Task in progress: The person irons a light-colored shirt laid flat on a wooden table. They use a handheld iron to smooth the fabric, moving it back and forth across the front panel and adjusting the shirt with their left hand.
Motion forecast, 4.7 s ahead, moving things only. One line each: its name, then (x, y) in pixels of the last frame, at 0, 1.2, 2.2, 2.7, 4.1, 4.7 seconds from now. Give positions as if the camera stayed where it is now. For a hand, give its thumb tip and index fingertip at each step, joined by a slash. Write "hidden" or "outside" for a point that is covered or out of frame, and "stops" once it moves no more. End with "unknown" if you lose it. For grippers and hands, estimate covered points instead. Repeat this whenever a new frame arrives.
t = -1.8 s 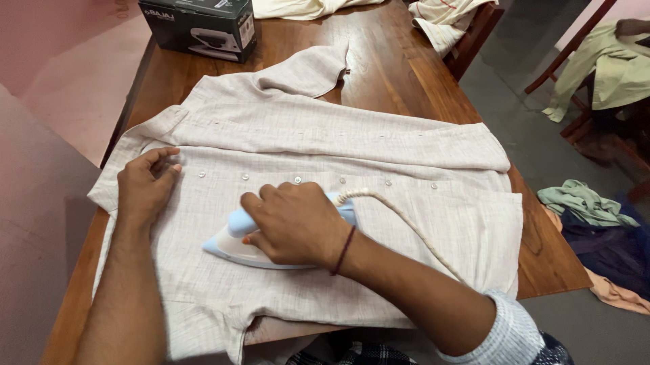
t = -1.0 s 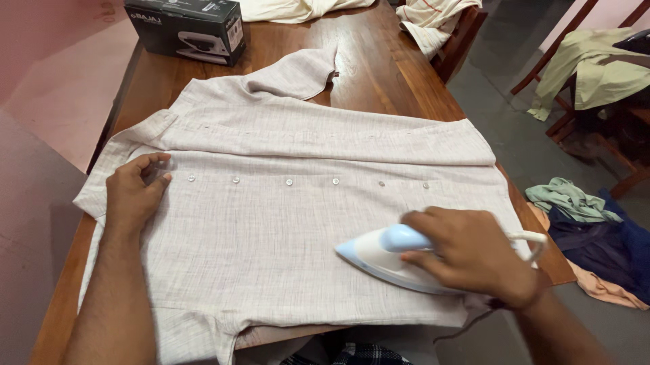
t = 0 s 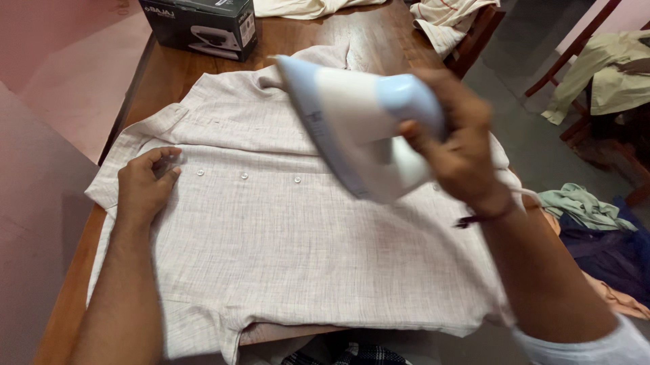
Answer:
blue and white iron: (364, 127) (327, 217) (327, 217) (315, 213) (351, 220) (369, 208)
light grey button-up shirt: (310, 208) (297, 167) (314, 176) (297, 211) stops
left hand: (180, 172)/(177, 151) (181, 170)/(181, 152) (210, 166)/(198, 144) (208, 170)/(194, 148) (235, 189)/(225, 157) (232, 187)/(222, 158)
right hand: (398, 124)/(396, 93) (360, 233)/(373, 231) (445, 221)/(448, 200) (298, 203)/(313, 179) (334, 216)/(360, 192) (350, 200)/(378, 183)

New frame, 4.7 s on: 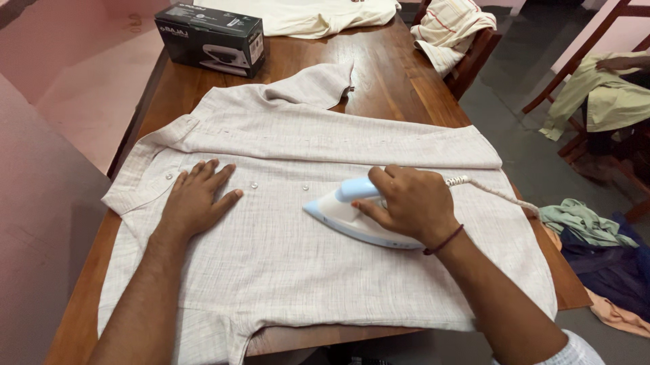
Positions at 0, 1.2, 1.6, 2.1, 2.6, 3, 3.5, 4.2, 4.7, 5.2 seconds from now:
blue and white iron: (374, 214) (384, 234) (393, 216) (394, 247) (415, 228) (420, 238) (388, 237) (281, 223) (302, 270) (320, 230)
left hand: (240, 194)/(230, 166) (239, 192)/(229, 166) (239, 193)/(228, 166) (237, 192)/(226, 166) (236, 191)/(226, 166) (235, 191)/(225, 166) (197, 171)/(201, 157) (208, 174)/(211, 161) (225, 188)/(222, 171) (225, 184)/(217, 163)
right hand: (355, 205)/(382, 189) (373, 230)/(396, 206) (375, 201)/(406, 190) (390, 243)/(408, 217) (403, 216)/(429, 201) (410, 230)/(426, 207) (376, 232)/(397, 213) (244, 217)/(276, 199) (288, 277)/(317, 245) (291, 220)/(330, 207)

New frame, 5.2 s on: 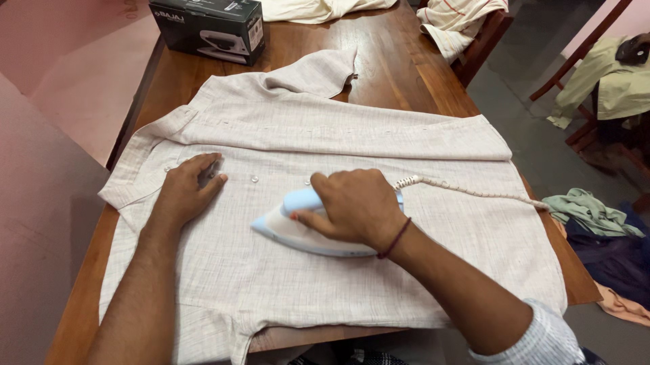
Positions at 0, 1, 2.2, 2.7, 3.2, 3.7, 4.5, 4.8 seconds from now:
blue and white iron: (323, 225) (364, 250) (398, 226) (403, 223) (430, 214) (445, 215) (460, 241) (469, 222)
right hand: (294, 216)/(333, 202) (354, 250)/(375, 223) (380, 217)/(409, 202) (384, 212)/(417, 202) (406, 198)/(439, 188) (425, 199)/(453, 186) (444, 232)/(467, 215) (452, 207)/(482, 195)

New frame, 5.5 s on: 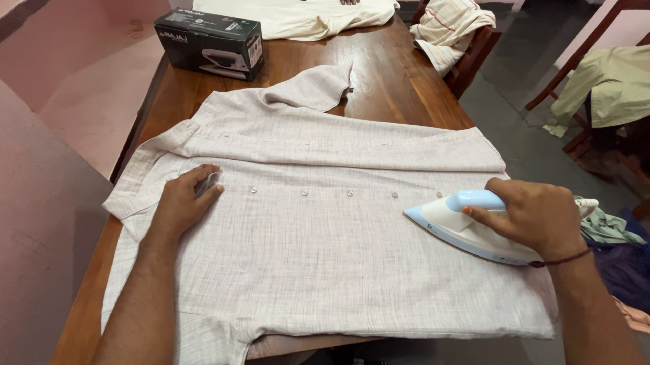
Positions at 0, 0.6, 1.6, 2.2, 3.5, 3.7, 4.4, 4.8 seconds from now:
blue and white iron: (479, 227) (484, 226) (486, 231) (384, 218) (281, 250) (291, 229) (299, 231) (302, 231)
left hand: (223, 188)/(216, 168) (223, 188)/(216, 169) (223, 188)/(218, 169) (205, 178)/(200, 161) (204, 181)/(205, 169) (211, 185)/(208, 170) (216, 188)/(209, 174) (216, 187)/(209, 172)
right hand: (465, 214)/(490, 200) (468, 210)/(496, 197) (470, 219)/(496, 204) (372, 216)/(391, 192) (257, 252)/(290, 220) (260, 226)/(297, 205) (268, 228)/(307, 207) (269, 228)/(309, 207)

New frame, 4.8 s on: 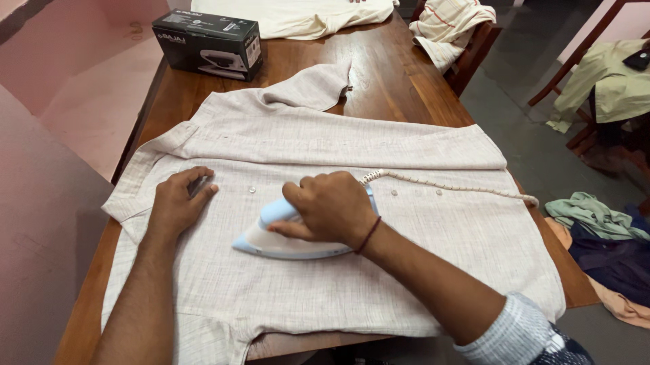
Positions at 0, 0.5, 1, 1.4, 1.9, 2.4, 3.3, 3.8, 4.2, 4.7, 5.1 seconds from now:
blue and white iron: (302, 229) (307, 221) (310, 213) (310, 244) (316, 234) (330, 231) (361, 214) (370, 228) (378, 230) (394, 228) (409, 220)
right hand: (269, 226)/(308, 205) (271, 213)/(311, 199) (274, 200)/(310, 190) (289, 245)/(319, 216) (292, 231)/(325, 210) (308, 228)/(342, 208) (333, 201)/(368, 191) (349, 219)/(384, 203) (362, 223)/(397, 208) (373, 217)/(409, 205) (386, 204)/(424, 199)

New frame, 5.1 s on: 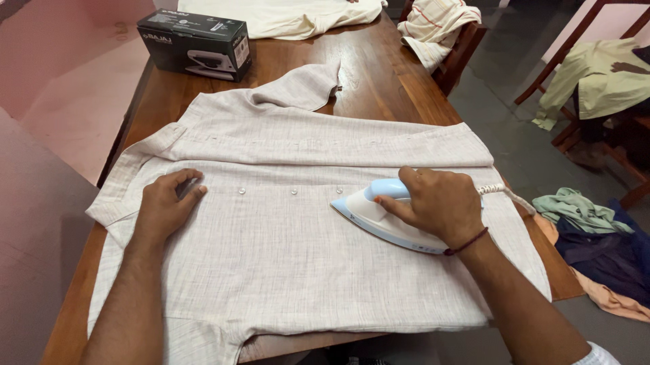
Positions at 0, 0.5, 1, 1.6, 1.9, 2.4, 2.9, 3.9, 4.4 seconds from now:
blue and white iron: (401, 216) (419, 214) (425, 226) (438, 222) (449, 220) (459, 217) (476, 220) (221, 220) (222, 217)
light grey button-up shirt: (305, 212) (305, 212) (305, 212) (305, 212) (305, 212) (305, 212) (305, 212) (335, 201) (312, 206)
left hand: (205, 188)/(198, 174) (206, 189)/(199, 177) (205, 189)/(199, 176) (204, 189)/(198, 178) (203, 188)/(198, 177) (203, 187)/(197, 175) (203, 187)/(196, 171) (99, 156)/(132, 152) (97, 157)/(134, 152)
right hand: (378, 201)/(415, 194) (396, 200)/(431, 192) (406, 213)/(438, 201) (421, 208)/(453, 198) (433, 204)/(465, 196) (443, 201)/(475, 192) (463, 205)/(490, 191) (185, 210)/(230, 187) (177, 201)/(204, 179)

